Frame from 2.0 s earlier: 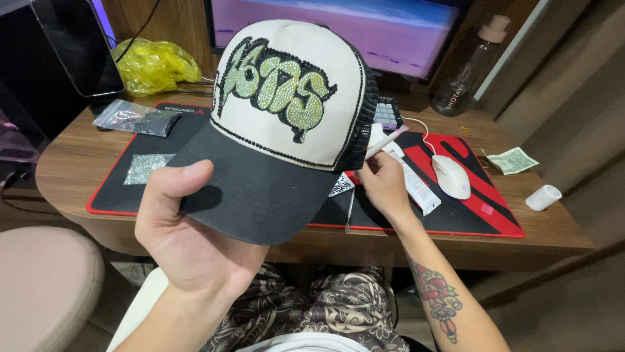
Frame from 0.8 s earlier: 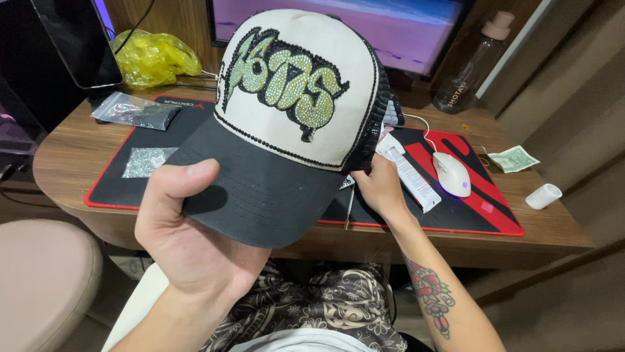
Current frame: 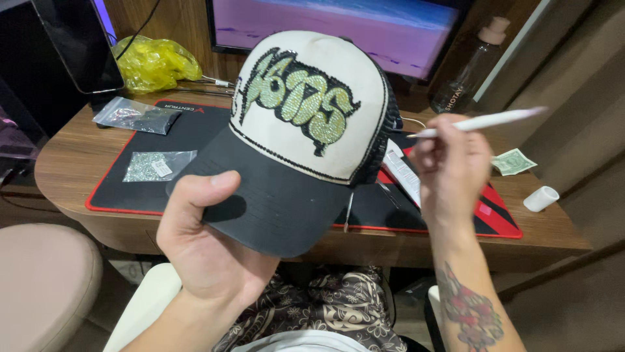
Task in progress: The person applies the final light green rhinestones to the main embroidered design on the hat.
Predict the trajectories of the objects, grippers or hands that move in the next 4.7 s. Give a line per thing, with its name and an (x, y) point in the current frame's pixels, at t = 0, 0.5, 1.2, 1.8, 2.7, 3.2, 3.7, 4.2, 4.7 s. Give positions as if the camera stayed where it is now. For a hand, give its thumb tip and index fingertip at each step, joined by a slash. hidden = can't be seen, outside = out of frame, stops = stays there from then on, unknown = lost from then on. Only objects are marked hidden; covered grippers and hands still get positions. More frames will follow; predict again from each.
black and white rhinestone cap: (290, 143) (328, 177) (326, 176) (324, 177) (326, 171) (313, 158) (287, 138) stops
white rhinestone picker pen with pink end: (478, 122) (528, 202) (525, 213) (523, 212) (534, 161) (446, 136) (388, 145) (379, 142) (379, 144)
left hand: (224, 175)/(253, 129) (275, 208)/(301, 168) (279, 221)/(296, 173) (280, 224)/(299, 179) (262, 185)/(304, 157) (250, 169)/(285, 145) (217, 154)/(251, 126) (217, 153)/(249, 130) (217, 153)/(245, 133)
right hand: (440, 120)/(433, 128) (445, 171)/(437, 166) (434, 174)/(433, 170) (430, 174)/(426, 168) (472, 144)/(463, 147) (416, 127)/(409, 130) (361, 154)/(358, 165) (355, 169)/(359, 176) (353, 173)/(359, 178)

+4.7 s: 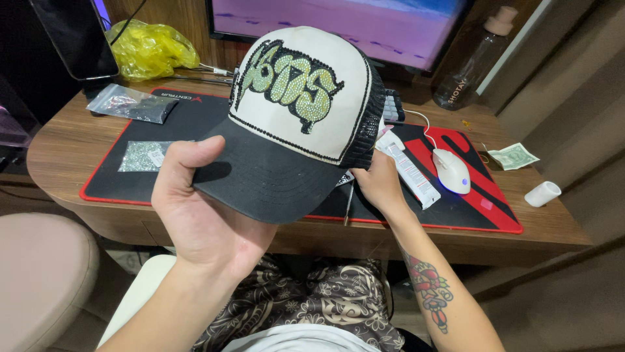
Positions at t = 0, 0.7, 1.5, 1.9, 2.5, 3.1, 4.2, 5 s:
black and white rhinestone cap: (286, 125) (285, 125) (326, 167) (325, 166) (323, 165) (324, 165) (271, 115) (279, 118)
white rhinestone picker pen with pink end: (381, 136) (431, 121) (527, 196) (526, 201) (524, 202) (525, 189) (372, 140) (370, 138)
left hand: (214, 141)/(244, 121) (217, 142)/(248, 116) (268, 196)/(297, 157) (270, 199)/(295, 158) (271, 204)/(297, 154) (270, 194)/(298, 159) (199, 134)/(228, 116) (207, 137)/(236, 114)
right hand: (354, 165)/(359, 170) (398, 125)/(395, 128) (443, 166)/(435, 161) (436, 165)/(433, 162) (431, 165)/(428, 159) (444, 161)/(434, 157) (350, 156)/(349, 163) (347, 158)/(351, 167)

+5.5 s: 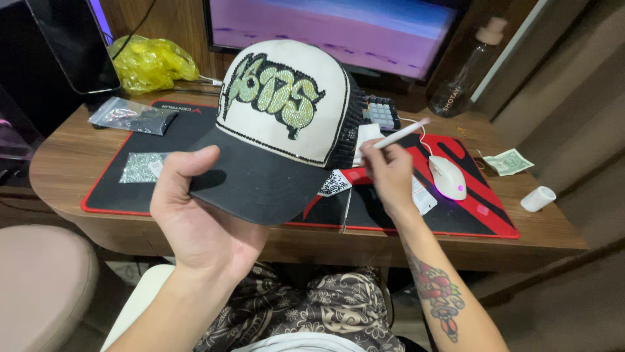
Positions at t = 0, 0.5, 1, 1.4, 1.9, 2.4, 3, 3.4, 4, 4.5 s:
black and white rhinestone cap: (275, 132) (314, 163) (318, 174) (316, 173) (243, 111) (235, 108) (239, 109) (246, 114) (256, 118) (265, 128)
white rhinestone picker pen with pink end: (394, 137) (527, 195) (515, 213) (514, 212) (433, 133) (393, 160) (366, 174) (360, 192) (374, 206) (374, 206)
white glue tube: (420, 193) (420, 193) (420, 193) (420, 193) (420, 193) (420, 193) (420, 193) (420, 193) (404, 175) (455, 132)
left hand: (209, 151)/(235, 127) (257, 185)/(288, 147) (263, 205)/(293, 164) (261, 205)/(294, 161) (170, 140)/(193, 113) (157, 135)/(181, 106) (163, 136)/(186, 100) (173, 139)/(195, 111) (185, 143)/(206, 114) (204, 148)/(227, 122)
right hand: (366, 148)/(363, 148) (441, 168)/(433, 168) (427, 177)/(420, 173) (426, 177)/(422, 172) (394, 127)/(397, 127) (382, 150)/(380, 133) (364, 179)/(359, 164) (368, 197)/(354, 179) (387, 176)/(398, 154) (451, 129)/(443, 127)

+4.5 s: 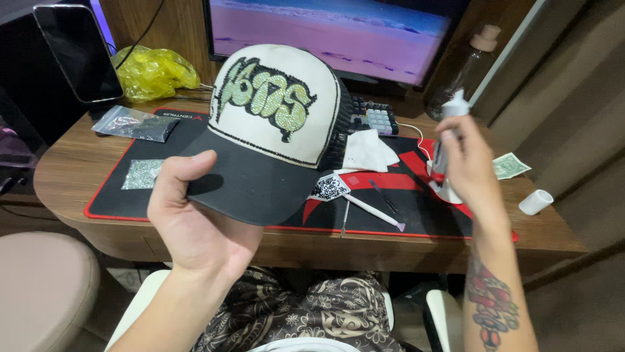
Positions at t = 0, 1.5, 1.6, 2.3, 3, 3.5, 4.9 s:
black and white rhinestone cap: (265, 135) (329, 193) (328, 194) (336, 205) stops
white glue tube: (447, 137) (530, 254) (531, 258) (511, 280) (512, 278) (516, 279) (517, 279)
left hand: (206, 155)/(228, 130) (261, 221)/(303, 179) (261, 222)/(299, 174) (271, 249)/(303, 199) stops
right hand: (447, 134)/(439, 132) (484, 251)/(488, 193) (492, 248)/(491, 199) (449, 249)/(490, 212) (448, 249)/(490, 211) (455, 247)/(494, 213) (459, 240)/(496, 210)

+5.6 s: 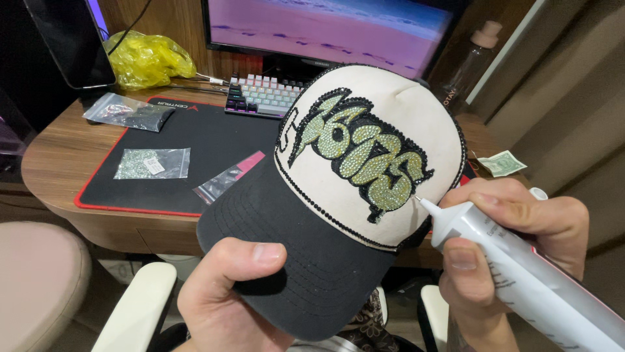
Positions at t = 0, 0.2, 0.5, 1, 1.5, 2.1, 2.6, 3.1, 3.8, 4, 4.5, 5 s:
white glue tube: (525, 280) (525, 279) (526, 279) (524, 282) (524, 283) (524, 280) (524, 282) (521, 284) (515, 287) (525, 287) (523, 282) (518, 285)
right hand: (459, 237)/(496, 207) (456, 237)/(496, 207) (456, 238)/(496, 207) (454, 242)/(493, 212) (451, 246)/(490, 215) (454, 239)/(493, 211) (453, 246)/(486, 213) (447, 252)/(481, 219) (440, 254)/(478, 220) (456, 258)/(490, 217) (453, 247)/(486, 216) (445, 254)/(480, 216)

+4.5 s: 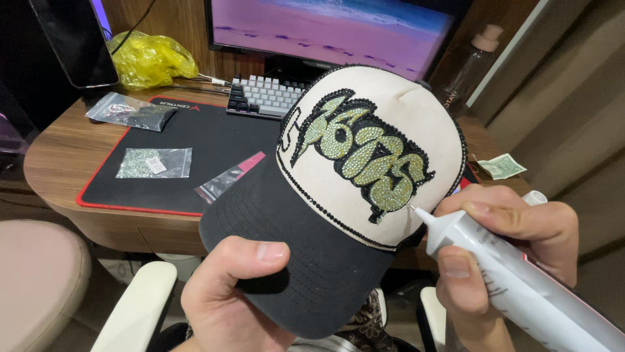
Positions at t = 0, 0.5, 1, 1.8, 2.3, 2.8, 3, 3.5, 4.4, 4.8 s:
black and white rhinestone cap: (335, 199) (334, 199) (333, 199) (331, 198) (332, 198) (332, 197) (331, 197) (331, 197) (261, 137) (253, 130)
white glue tube: (523, 283) (518, 286) (512, 287) (509, 287) (513, 284) (509, 286) (507, 287) (516, 288) (449, 141) (444, 125)
left hand: (270, 248)/(302, 199) (269, 250)/(297, 193) (270, 248)/(295, 194) (266, 250)/(301, 198) (269, 249)/(296, 185) (269, 249)/(299, 191) (269, 248)/(296, 193) (264, 246)/(288, 191) (150, 102)/(200, 110) (142, 101)/(175, 115)
right hand: (453, 248)/(487, 217) (446, 255)/(481, 217) (438, 254)/(474, 225) (433, 256)/(470, 225) (439, 251)/(476, 220) (430, 255)/(468, 224) (428, 257)/(467, 225) (442, 258)/(479, 223) (433, 125)/(414, 131) (415, 154)/(468, 97)

